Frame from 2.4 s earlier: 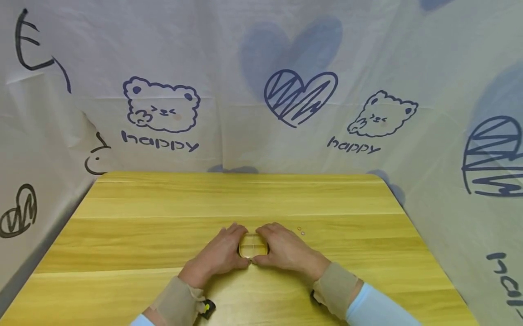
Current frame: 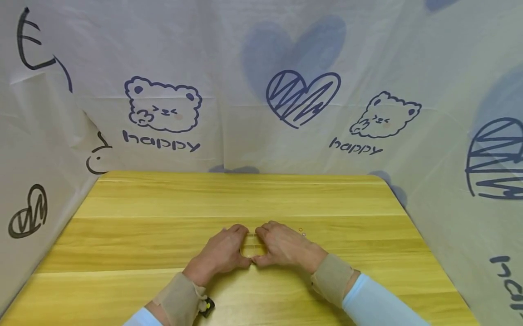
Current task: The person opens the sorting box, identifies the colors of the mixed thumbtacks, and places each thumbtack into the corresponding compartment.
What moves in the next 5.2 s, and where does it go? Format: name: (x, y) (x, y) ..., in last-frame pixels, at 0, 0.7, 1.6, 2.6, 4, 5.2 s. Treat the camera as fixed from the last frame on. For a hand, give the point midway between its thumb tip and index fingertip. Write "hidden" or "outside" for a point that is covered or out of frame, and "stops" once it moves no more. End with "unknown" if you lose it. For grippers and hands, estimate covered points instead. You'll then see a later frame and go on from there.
right hand: (254, 243) (256, 241) (260, 222) (283, 211) (301, 229) (302, 223)

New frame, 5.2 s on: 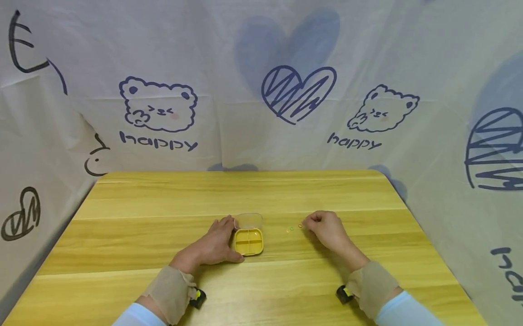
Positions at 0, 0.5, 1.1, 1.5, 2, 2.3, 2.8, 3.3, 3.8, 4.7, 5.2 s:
purple thumbtack: (303, 224) (296, 219) (301, 215) (299, 215) (303, 212) (305, 212) (303, 214) (288, 217) (261, 225) hidden hidden
right hand: (301, 220) (294, 217) (298, 213) (296, 214) (299, 212) (301, 211) (299, 213) (287, 215) (259, 222) (245, 230) (245, 230)

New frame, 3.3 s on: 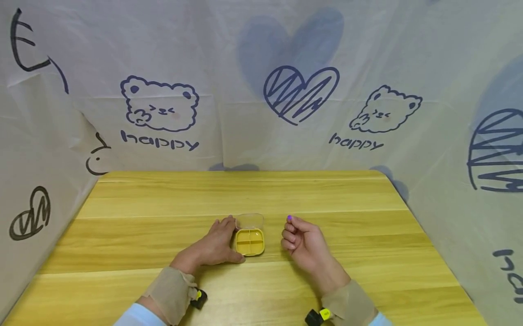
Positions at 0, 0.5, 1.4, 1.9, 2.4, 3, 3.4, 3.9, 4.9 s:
purple thumbtack: (289, 218) (262, 225) hidden hidden hidden (242, 238) stops
right hand: (288, 216) (260, 222) (246, 231) (246, 230) (244, 230) (259, 225) (289, 215) (289, 224) (285, 226)

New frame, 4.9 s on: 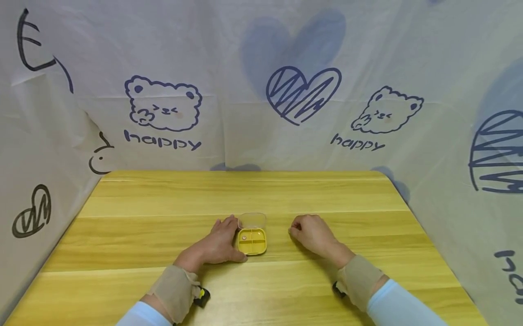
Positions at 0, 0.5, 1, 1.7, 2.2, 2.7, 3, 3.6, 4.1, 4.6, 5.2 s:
yellow thumbtack: (290, 231) (291, 231) (293, 222) (292, 218) (293, 214) (294, 215) (296, 215) (294, 217) (274, 218) (261, 233) (258, 234)
right hand: (287, 226) (288, 226) (291, 218) (289, 217) (292, 214) (292, 216) (292, 216) (291, 218) (275, 218) (260, 229) (258, 229)

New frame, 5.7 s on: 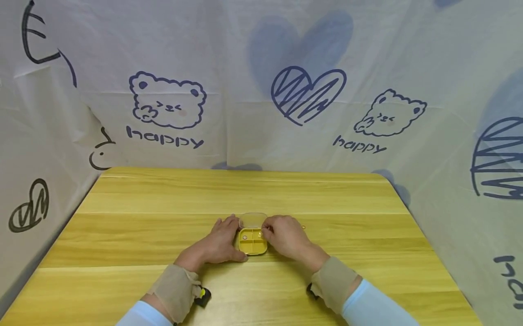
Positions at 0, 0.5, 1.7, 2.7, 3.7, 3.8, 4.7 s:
right hand: (261, 227) (267, 226) (296, 221) (293, 223) (284, 218) (285, 217) (289, 215)

